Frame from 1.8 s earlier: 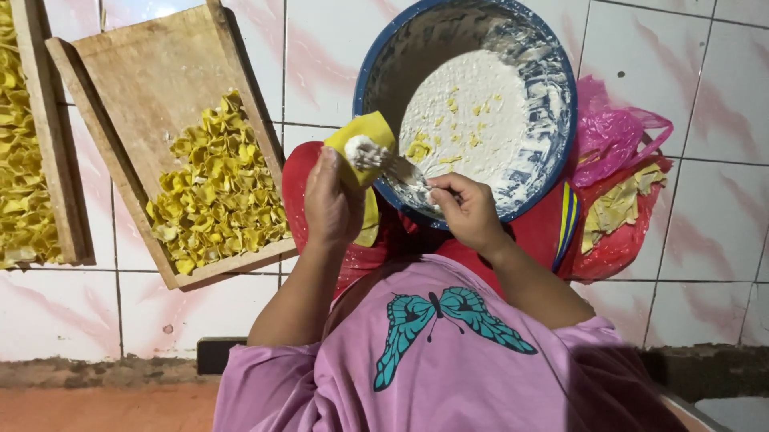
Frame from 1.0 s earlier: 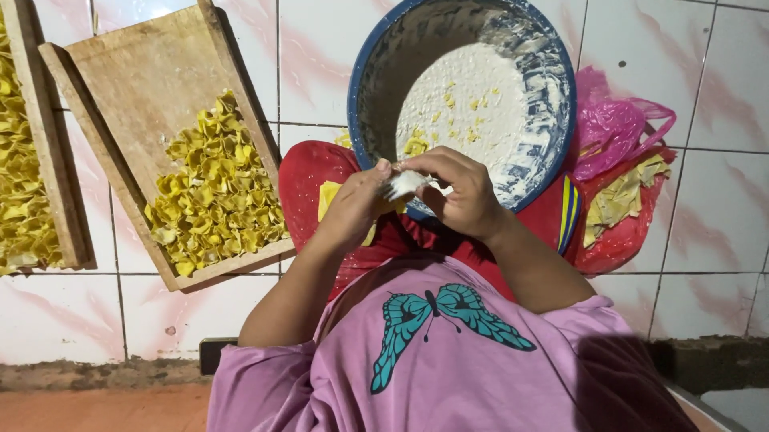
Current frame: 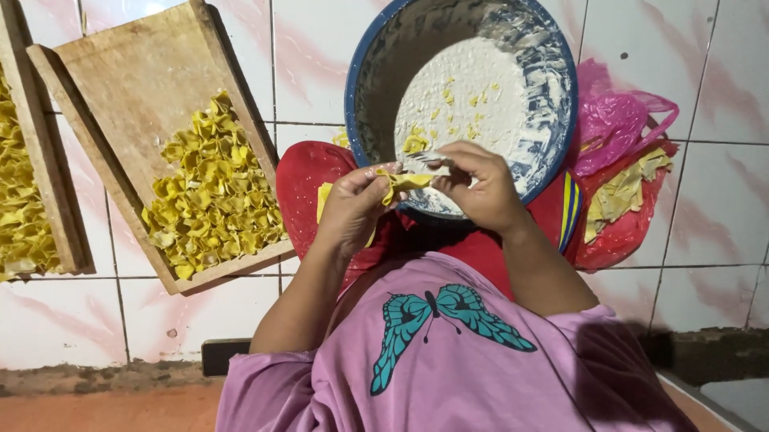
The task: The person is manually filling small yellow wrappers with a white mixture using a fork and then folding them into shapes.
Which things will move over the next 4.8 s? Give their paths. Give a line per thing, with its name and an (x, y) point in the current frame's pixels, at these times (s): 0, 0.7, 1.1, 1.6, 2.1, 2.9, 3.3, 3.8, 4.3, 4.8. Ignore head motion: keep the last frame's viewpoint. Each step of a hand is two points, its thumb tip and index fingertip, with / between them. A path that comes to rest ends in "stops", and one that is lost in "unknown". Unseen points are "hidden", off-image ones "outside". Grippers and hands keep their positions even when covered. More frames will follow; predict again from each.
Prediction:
metal fork: (433, 164) (413, 170) (380, 179) (417, 159) (419, 161) (405, 159) (423, 168) (418, 178) stops
partly filled wooden tray: (168, 146) (168, 146) (168, 146) (168, 146) (168, 146) (168, 146) (168, 146) (171, 138) (215, 94) (195, 62)
yellow wrapper: (402, 182) (400, 178) (350, 192) (158, 171) (169, 168) hidden hidden hidden hidden hidden
left hand: (391, 181)/(394, 169) (397, 186)/(397, 170) (350, 198)/(351, 183) (159, 169)/(159, 172) (173, 172)/(167, 174) (311, 160)/(331, 138) (274, 189)/(261, 174) (281, 161)/(243, 128) (277, 151)/(273, 127) (276, 102)/(283, 71)
right hand: (430, 175)/(428, 165) (407, 177)/(406, 175) (374, 190)/(374, 182) (411, 175)/(410, 170) (413, 176)/(412, 171) (411, 160)/(406, 153) (431, 172)/(428, 167) (431, 185)/(426, 180) stops

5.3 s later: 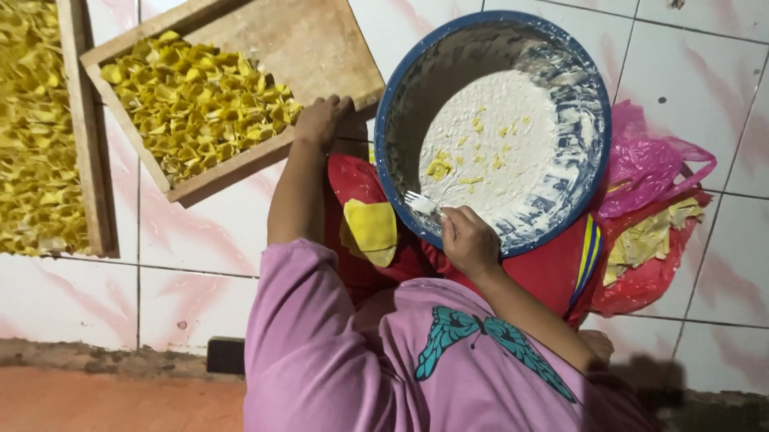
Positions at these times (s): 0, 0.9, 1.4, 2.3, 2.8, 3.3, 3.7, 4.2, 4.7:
metal fork: (434, 211) (437, 200) (438, 203) (435, 212) (435, 215) (433, 213) (457, 200) (448, 204) (433, 211)
partly filled wooden tray: (238, 77) (251, 127) (245, 124) (244, 146) (260, 179) stops
left hand: (334, 119)/(348, 104) (265, 216)/(237, 207) (235, 230)/(205, 223) (317, 216)/(305, 193) (320, 248)/(318, 233) (342, 240)/(341, 226) (379, 256)/(384, 249) (382, 250)/(388, 242) (377, 237)/(378, 236)
right hand: (444, 219)/(442, 213) (447, 212)/(444, 204) (448, 213)/(446, 205) (436, 223)/(437, 214) (437, 224)/(438, 215) (445, 221)/(440, 216) (468, 204)/(458, 195) (462, 213)/(452, 207) (447, 218)/(440, 215)

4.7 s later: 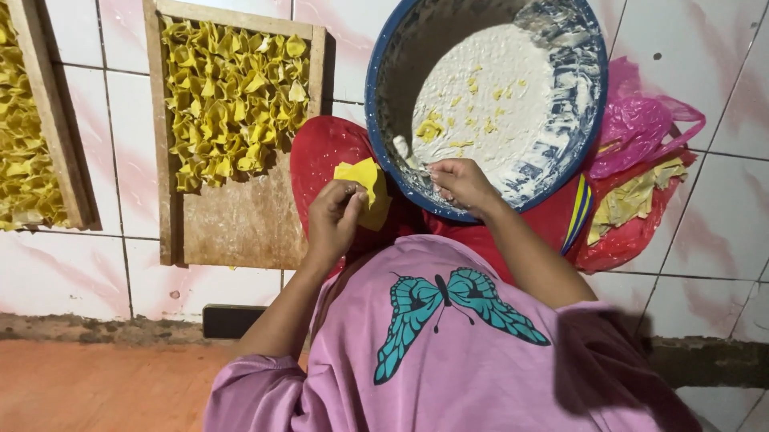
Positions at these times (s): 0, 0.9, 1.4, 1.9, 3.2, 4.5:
metal fork: (422, 168) (392, 172) (393, 171) (382, 173) (386, 171) (400, 177)
yellow wrapper: (359, 179) (363, 176) (364, 175) (358, 177) (306, 192) (362, 167)
stack of yellow wrappers: (368, 198) (368, 198) (368, 198) (360, 192) (362, 193) (347, 183)
left hand: (364, 194)/(365, 194) (376, 198)/(370, 189) (370, 198)/(368, 195) (370, 200)/(358, 189) (295, 197)/(292, 185) (328, 163)/(336, 175)
right hand: (436, 175)/(429, 172) (374, 193)/(387, 185) (373, 195)/(386, 184) (368, 188)/(373, 178) (376, 188)/(384, 181) (416, 182)/(408, 179)

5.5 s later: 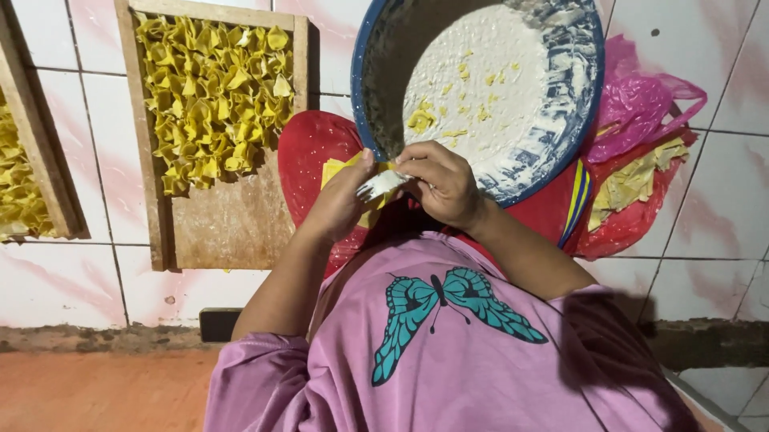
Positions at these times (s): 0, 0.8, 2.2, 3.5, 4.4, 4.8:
metal fork: (394, 180) (413, 180) (417, 174) (445, 154) (438, 162) (402, 158)
yellow wrapper: (382, 176) (386, 183) (398, 176) hidden hidden hidden
yellow wrapper: hidden hidden hidden hidden (342, 164) (377, 155)
left hand: (370, 152)/(394, 166) (381, 179)/(395, 166) (395, 186)/(395, 166) (347, 164)/(341, 168) (336, 169)/(330, 151) (357, 162)/(370, 156)
right hand: (394, 175)/(395, 170) (406, 176)/(408, 176) (410, 174)/(406, 177) (464, 162)/(453, 159) (454, 167)/(449, 159) (415, 170)/(409, 159)

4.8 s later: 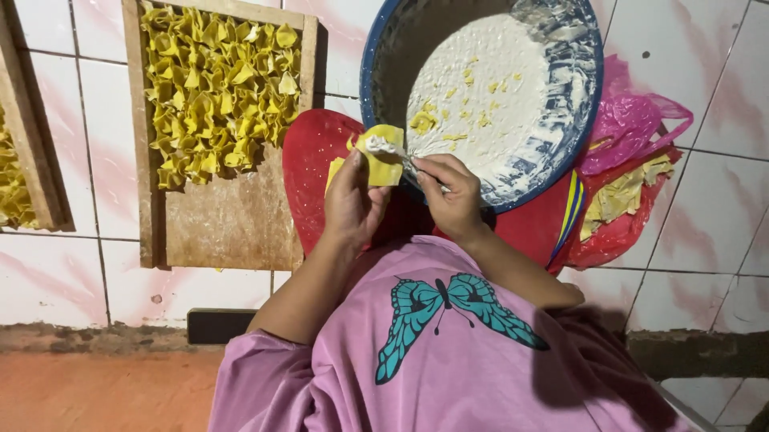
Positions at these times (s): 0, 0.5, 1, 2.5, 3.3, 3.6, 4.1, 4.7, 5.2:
metal fork: (406, 158) (405, 163) (411, 161) (424, 184) (437, 154) (450, 153) (442, 169) (438, 168) (445, 174)
yellow wrapper: (381, 155) (351, 142) (382, 160) (392, 175) (313, 164) (237, 149) (237, 146) hidden hidden
left hand: (361, 161)/(373, 156) (332, 149)/(342, 146) (367, 169)/(379, 157) (388, 180)/(387, 176) (316, 171)/(311, 162) (264, 166)/(259, 164) (269, 154)/(263, 144) (385, 201)/(388, 197) (360, 198)/(361, 193)
right hand: (419, 171)/(413, 159) (420, 180)/(426, 169) (409, 161)/(409, 161) (399, 180)/(399, 174) (407, 176)/(418, 161) (427, 172)/(434, 163) (451, 176)/(443, 168) (455, 184)/(452, 178) (457, 192)/(459, 189)

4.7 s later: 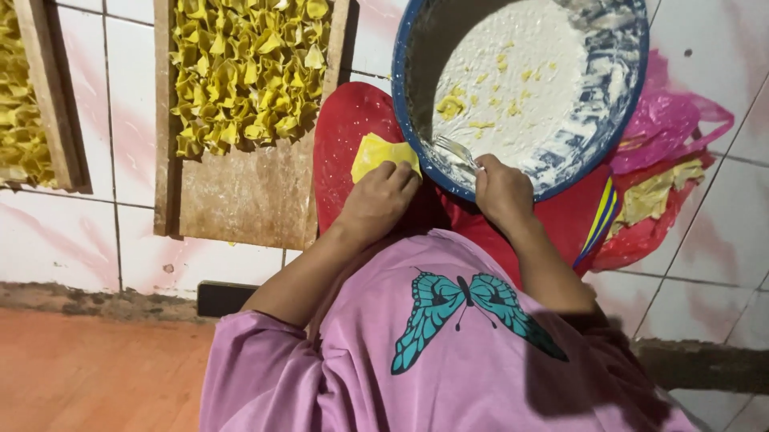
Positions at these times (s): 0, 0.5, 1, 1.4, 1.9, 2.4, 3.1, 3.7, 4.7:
metal fork: (464, 156) (471, 162) (456, 172) (415, 167) (423, 175) (410, 170) (410, 164) (445, 138) (481, 167)
yellow wrapper: hidden (385, 162) (386, 166) (382, 166) (386, 165) (378, 166) (377, 171) (309, 153) (392, 148)
left hand: (409, 184)/(412, 181) (386, 178)/(386, 174) (391, 186)/(393, 184) (399, 191)/(396, 185) (367, 176)/(371, 179) (393, 189)/(386, 178) (376, 180)/(371, 175) (310, 166)/(292, 156) (360, 143)/(379, 168)
right hand: (480, 173)/(477, 167) (483, 181)/(484, 178) (437, 199)/(446, 191) (398, 184)/(406, 192) (406, 178)/(406, 179) (390, 190)/(395, 184) (386, 184)/(396, 180) (461, 158)/(451, 145) (490, 171)/(484, 172)

